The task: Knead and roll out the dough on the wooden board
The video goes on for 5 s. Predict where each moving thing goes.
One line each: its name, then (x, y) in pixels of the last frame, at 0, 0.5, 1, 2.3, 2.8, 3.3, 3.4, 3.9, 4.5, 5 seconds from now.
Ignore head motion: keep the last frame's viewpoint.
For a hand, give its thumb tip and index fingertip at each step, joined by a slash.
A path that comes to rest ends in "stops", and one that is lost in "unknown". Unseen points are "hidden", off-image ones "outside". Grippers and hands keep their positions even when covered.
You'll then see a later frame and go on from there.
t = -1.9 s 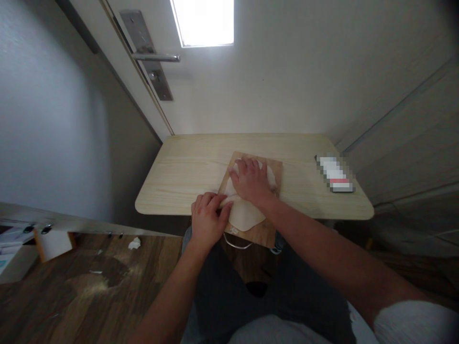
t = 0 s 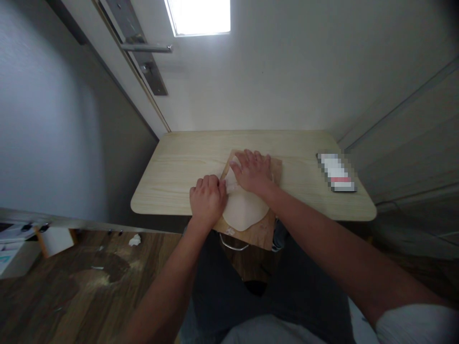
wooden rolling pin: (233, 186) (230, 180) (230, 176) (232, 171) (233, 173) (233, 173) (233, 173) (232, 169) stops
left hand: (225, 183)/(219, 185) (221, 176)/(220, 173) (218, 171)/(218, 168) (226, 167)/(225, 164) (226, 168)/(225, 168) (226, 166)/(223, 170) (226, 165)/(222, 170) (223, 160)/(219, 168) (222, 157)/(218, 165) (220, 155)/(217, 162)
right hand: (233, 164)/(238, 154) (229, 156)/(236, 153) (229, 148)/(237, 150) (229, 144)/(234, 146) (233, 154)/(238, 150) (232, 151)/(240, 151) (232, 151)/(241, 150) (229, 145)/(240, 148) (226, 142)/(239, 145) (226, 136)/(238, 141)

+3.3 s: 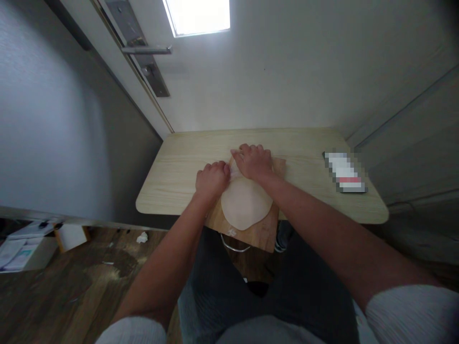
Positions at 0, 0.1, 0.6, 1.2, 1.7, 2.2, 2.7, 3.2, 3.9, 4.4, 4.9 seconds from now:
wooden rolling pin: (235, 173) (235, 173) (234, 170) (232, 169) (231, 169) (233, 167) (237, 163) (235, 163) (233, 161) stops
left hand: (227, 166)/(224, 170) (227, 166)/(224, 170) (225, 160)/(221, 168) (224, 158)/(220, 165) (222, 155)/(219, 163) (239, 164)/(229, 167) (240, 168)/(231, 170) (230, 157)/(225, 164) (229, 152)/(224, 162) (234, 157)/(228, 162) (221, 154)/(220, 150)
right hand: (234, 152)/(242, 151) (233, 151)/(243, 149) (230, 145)/(242, 147) (228, 142)/(242, 145) (228, 136)/(240, 141) (230, 133)/(241, 139) (239, 144)/(244, 146) (237, 143)/(244, 147) (231, 136)/(242, 144) (230, 134)/(241, 139) (230, 133)/(241, 134)

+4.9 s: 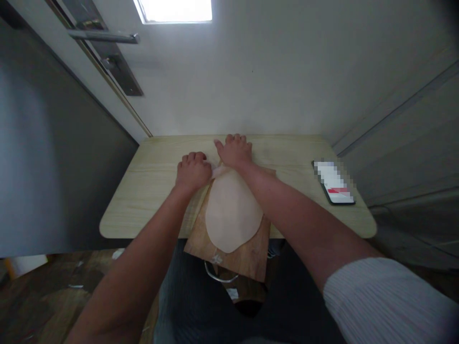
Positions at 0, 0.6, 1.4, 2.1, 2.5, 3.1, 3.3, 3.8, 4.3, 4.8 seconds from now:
wooden rolling pin: (218, 170) (227, 186) (242, 203) (250, 247) (251, 238) (262, 223) (261, 225) (246, 237) (250, 221) (252, 206)
flat sheet of dough: (233, 207) (234, 207) (239, 208) (246, 208) (248, 207) (247, 209) (251, 207) (246, 205) (244, 203) (241, 200)
left hand: (206, 164)/(205, 159) (227, 181)/(220, 170) (226, 216)/(224, 205) (237, 231)/(239, 216) (247, 195)/(246, 185) (265, 171)/(257, 168) (257, 172)/(252, 173) (228, 207)/(227, 193) (234, 193)/(232, 182) (237, 175)/(233, 168)
right hand: (217, 140)/(228, 141) (235, 164)/(237, 154) (259, 206)/(262, 191) (267, 269)/(268, 262) (271, 266)/(271, 255) (279, 246)/(278, 237) (278, 250)/(274, 239) (269, 257)/(269, 244) (276, 221)/(279, 218) (283, 193)/(280, 199)

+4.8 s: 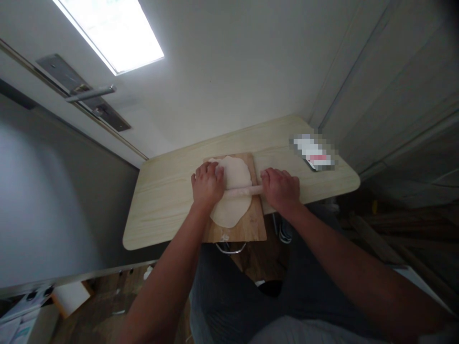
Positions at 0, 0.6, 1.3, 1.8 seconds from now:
wooden rolling pin: (242, 192) (232, 200) (231, 197) (229, 189)
left hand: (221, 170)/(219, 165) (210, 190)/(208, 184) (215, 182)/(212, 174) (213, 170)/(210, 165)
right hand: (265, 173)/(266, 180) (250, 184)/(253, 186) (239, 177)/(240, 165) (236, 167)/(238, 160)

